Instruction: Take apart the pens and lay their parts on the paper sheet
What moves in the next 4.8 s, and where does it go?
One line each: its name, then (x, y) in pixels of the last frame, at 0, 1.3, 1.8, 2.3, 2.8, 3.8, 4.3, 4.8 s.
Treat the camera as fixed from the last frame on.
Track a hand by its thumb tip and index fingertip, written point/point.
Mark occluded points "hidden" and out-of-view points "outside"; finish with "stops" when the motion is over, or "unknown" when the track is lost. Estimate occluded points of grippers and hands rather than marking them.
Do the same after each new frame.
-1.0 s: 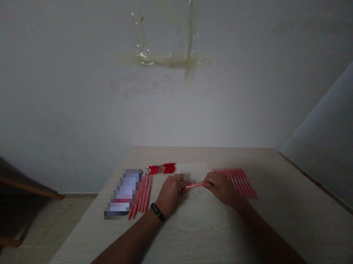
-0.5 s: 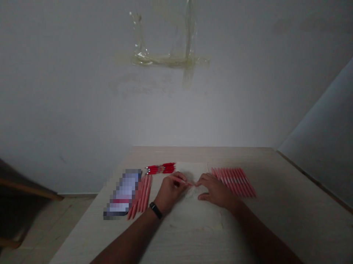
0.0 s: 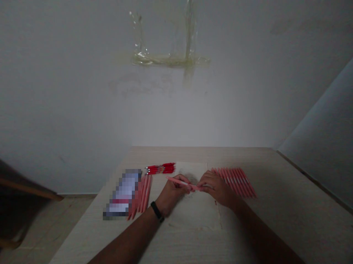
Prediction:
pink pen: (186, 185) (199, 177) (210, 172) (211, 173) (194, 181) (189, 179) (189, 180) (193, 185)
left hand: (193, 188)/(190, 186) (190, 182)/(187, 183) (189, 202)/(194, 187) (190, 202)/(194, 187) (191, 183)/(196, 183) (183, 177)/(189, 177) (184, 177)/(189, 178) (193, 190)/(194, 182)
right hand: (199, 190)/(198, 190) (210, 174)/(210, 176) (207, 172)/(207, 176) (208, 171)/(207, 178) (197, 185)/(198, 183) (203, 183)/(201, 183) (203, 185)/(200, 185) (202, 195)/(201, 190)

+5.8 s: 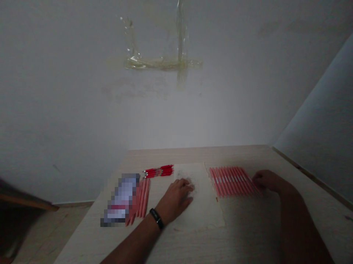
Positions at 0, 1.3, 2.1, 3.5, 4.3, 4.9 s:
pink pen with pointed barrel: (146, 197) (146, 197) hidden (192, 186) (191, 187) (194, 187)
left hand: (191, 200)/(195, 192) (175, 190)/(176, 188) (161, 184)/(165, 180) (188, 188)/(189, 191) (187, 187)/(188, 189) (185, 187)/(186, 187)
right hand: (258, 185)/(256, 186) (230, 169)/(231, 173) (208, 180)/(210, 184) (197, 185)/(200, 189) (196, 186)/(197, 189) (202, 191)/(193, 188)

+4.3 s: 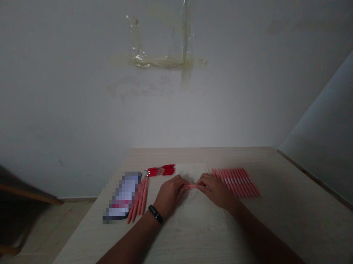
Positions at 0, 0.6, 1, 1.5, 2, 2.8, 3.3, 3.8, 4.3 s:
pink pen with pointed barrel: (192, 186) (196, 187) (206, 185) (209, 180) (207, 183) (209, 172) (204, 182) stops
pink pen upper barrel: hidden hidden (181, 181) (184, 195) (183, 199) stops
white pen refill: hidden (191, 187) (192, 180) (195, 173) (192, 179) (195, 182) (192, 185) stops
left hand: (189, 186)/(189, 188) (187, 187)/(188, 187) (181, 182)/(184, 180) (188, 186)/(188, 182) (185, 185)/(188, 178) (184, 190)/(188, 191) stops
right hand: (197, 186)/(199, 189) (204, 191)/(194, 187) (209, 188)/(199, 183) (213, 184)/(204, 178) (211, 187)/(200, 182) (213, 174)/(207, 172) (205, 182)/(201, 182) (203, 184)/(203, 185) (207, 184)/(207, 185)

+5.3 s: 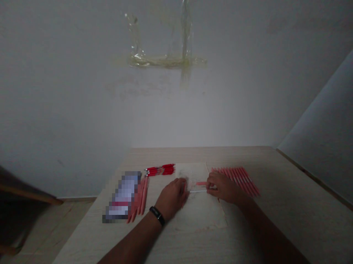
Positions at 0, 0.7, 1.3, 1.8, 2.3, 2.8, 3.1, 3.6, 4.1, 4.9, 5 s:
pink pen upper barrel: (185, 194) (191, 191) (193, 196) (190, 187) (187, 186) (191, 195) (192, 197) (191, 194) (182, 184) (181, 188) (181, 189)
left hand: (186, 193)/(188, 183) (189, 195)/(193, 191) (190, 199)/(194, 199) (188, 191)/(190, 187) (188, 185)/(188, 185) (190, 199)/(195, 192) (189, 200)/(195, 194) (188, 198)/(193, 192) (185, 183)/(185, 181) (182, 185)/(183, 182) (182, 185)/(183, 182)
right hand: (209, 190)/(210, 190) (198, 192)/(197, 190) (198, 200)/(199, 197) (200, 187)/(202, 188) (195, 188)/(198, 188) (198, 200)/(198, 198) (195, 198)/(198, 198) (200, 196)/(200, 196) (192, 192)/(193, 192) (205, 181)/(205, 184) (205, 181)/(206, 184)

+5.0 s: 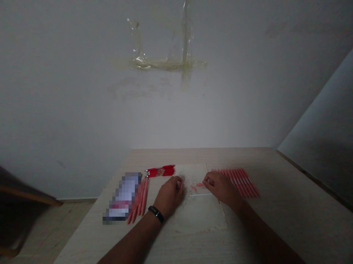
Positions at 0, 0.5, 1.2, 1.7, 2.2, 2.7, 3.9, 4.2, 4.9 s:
pink pen upper barrel: (181, 190) (180, 192) (180, 192) hidden hidden hidden (187, 191) (182, 185) (191, 188)
left hand: (183, 186)/(183, 183) (176, 175)/(175, 179) (177, 179)/(178, 178) (183, 188)/(188, 186) (187, 192)/(190, 192) (187, 188)/(188, 188) (191, 189)/(188, 186) (182, 185)/(182, 185) (191, 189)/(193, 189)
right hand: (206, 182)/(206, 185) (213, 177)/(214, 181) (211, 179)/(212, 182) (204, 184)/(205, 186) (197, 187)/(198, 189) (198, 188)/(198, 190) (194, 188)/(194, 190) (199, 183)/(199, 184) (198, 186)/(194, 186)

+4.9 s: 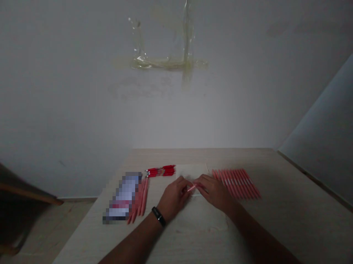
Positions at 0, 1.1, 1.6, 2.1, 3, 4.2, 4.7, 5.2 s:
pink pen upper barrel: (191, 188) (193, 200) (193, 200) (193, 200) (193, 200) (193, 200) (193, 200) (195, 204)
white pen refill: hidden (196, 191) (192, 186) (192, 188) (192, 188) (192, 185) (190, 189) (199, 179)
left hand: (192, 190)/(193, 189) (193, 196)/(195, 191) (183, 193)/(185, 192) (183, 192)/(186, 193) (183, 193)/(186, 193) (180, 192)/(185, 190) (190, 192)/(192, 177) (192, 203)/(192, 204)
right hand: (198, 186)/(194, 186) (206, 191)/(206, 191) (207, 190)/(208, 189) (206, 186)/(207, 187) (205, 186)/(206, 183) (206, 181)/(203, 180) (199, 189)/(198, 189) (204, 183)/(202, 183)

